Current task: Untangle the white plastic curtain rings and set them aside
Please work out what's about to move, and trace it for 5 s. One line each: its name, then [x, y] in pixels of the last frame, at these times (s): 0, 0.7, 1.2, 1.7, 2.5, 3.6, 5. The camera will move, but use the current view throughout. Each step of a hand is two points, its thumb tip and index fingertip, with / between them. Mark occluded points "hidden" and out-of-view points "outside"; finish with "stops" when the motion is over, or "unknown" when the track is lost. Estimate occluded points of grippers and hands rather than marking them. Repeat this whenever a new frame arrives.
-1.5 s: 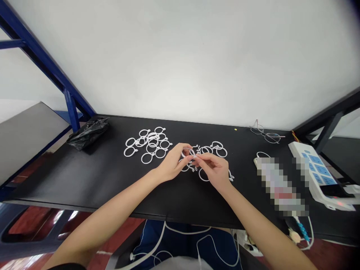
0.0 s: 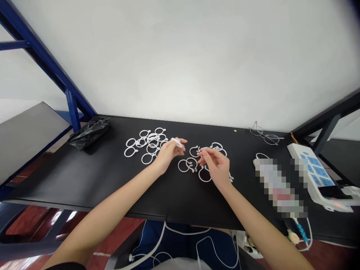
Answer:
white plastic curtain ring: [177, 142] [153, 139] [153, 139] hidden hidden hidden hidden
white plastic curtain ring: [191, 164] [191, 164] [191, 164] [192, 164] [195, 159] [186, 154] [186, 157]
left hand: [179, 138]/[186, 142] [158, 141]/[168, 134] [158, 141]/[165, 134] [168, 140]/[174, 136] [193, 152]/[193, 160] [194, 153]/[191, 158] [194, 153]/[186, 169]
right hand: [203, 151]/[201, 152] [202, 152]/[200, 153] [196, 157]/[195, 156] [189, 167]/[188, 161] [193, 162]/[193, 154] [195, 160]/[195, 160] [195, 159]/[196, 169]

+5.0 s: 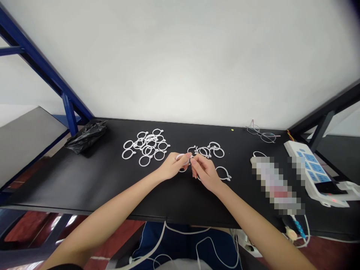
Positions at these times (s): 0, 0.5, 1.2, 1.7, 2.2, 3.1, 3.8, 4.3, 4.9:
white plastic curtain ring: [183, 157] [175, 149] [169, 144] [158, 143] hidden hidden hidden hidden hidden
left hand: [191, 153]/[183, 169] [183, 143]/[185, 155] [172, 138]/[181, 143] [161, 139]/[172, 138] [160, 138]/[174, 137] [190, 164]/[193, 160] [187, 163]/[193, 162] [185, 164]/[194, 163] [185, 165]/[192, 165]
right hand: [192, 159]/[193, 169] [189, 161]/[193, 169] [188, 162]/[192, 169] [188, 162]/[191, 169] [187, 162]/[191, 169] [187, 163]/[190, 169] [187, 164]/[189, 170] stops

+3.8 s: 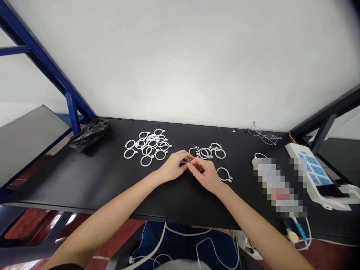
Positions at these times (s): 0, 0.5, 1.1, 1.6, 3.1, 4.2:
left hand: [188, 163]/[195, 162] [187, 165]/[195, 164] [186, 165]/[194, 165] [188, 164]/[194, 162] [196, 159]/[196, 154] [195, 159]/[192, 158]
right hand: [188, 165]/[191, 171] [188, 165]/[190, 171] [187, 166]/[188, 171] [188, 164]/[189, 169] [193, 159]/[196, 160] [194, 159]/[196, 160]

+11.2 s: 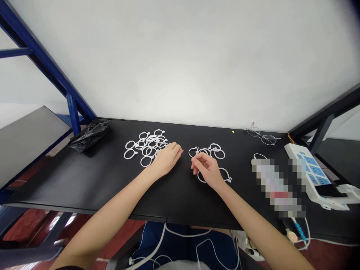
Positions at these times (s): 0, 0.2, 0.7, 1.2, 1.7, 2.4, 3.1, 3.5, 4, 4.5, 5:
white plastic curtain ring: [193, 152] [193, 152] [193, 152] [193, 152] [193, 152] [193, 152] [193, 152] [193, 153] [188, 157] [187, 157] [181, 155]
left hand: [181, 150]/[180, 154] [179, 149]/[177, 153] [175, 150]/[173, 151] [175, 151]/[174, 152] [175, 153]/[176, 152] [167, 155]/[177, 156] [180, 157]/[184, 159] [181, 157]/[184, 159] [184, 160]/[189, 159] [188, 165]/[187, 163] [185, 155]/[183, 159]

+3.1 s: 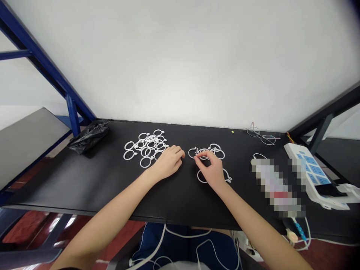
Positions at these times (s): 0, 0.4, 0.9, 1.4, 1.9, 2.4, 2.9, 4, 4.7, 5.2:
white plastic curtain ring: [193, 153] [193, 154] [188, 158] [187, 158] [181, 155] [181, 154] [183, 156] [187, 160] stops
left hand: [180, 157]/[184, 160] [181, 157]/[184, 160] [184, 161]/[189, 159] [188, 165]/[187, 164] [185, 156]/[183, 159] [184, 154]/[183, 158] [188, 154]/[183, 164] [192, 164]/[193, 171] [193, 160]/[193, 158] [194, 161]/[194, 161]
right hand: [197, 156]/[197, 158] [194, 162]/[192, 160] [196, 161]/[192, 163] [198, 159]/[194, 160] [196, 159]/[193, 160] [193, 162]/[191, 163] [193, 160]/[192, 162] [194, 156]/[192, 159] [195, 156]/[196, 158] [194, 155]/[195, 159]

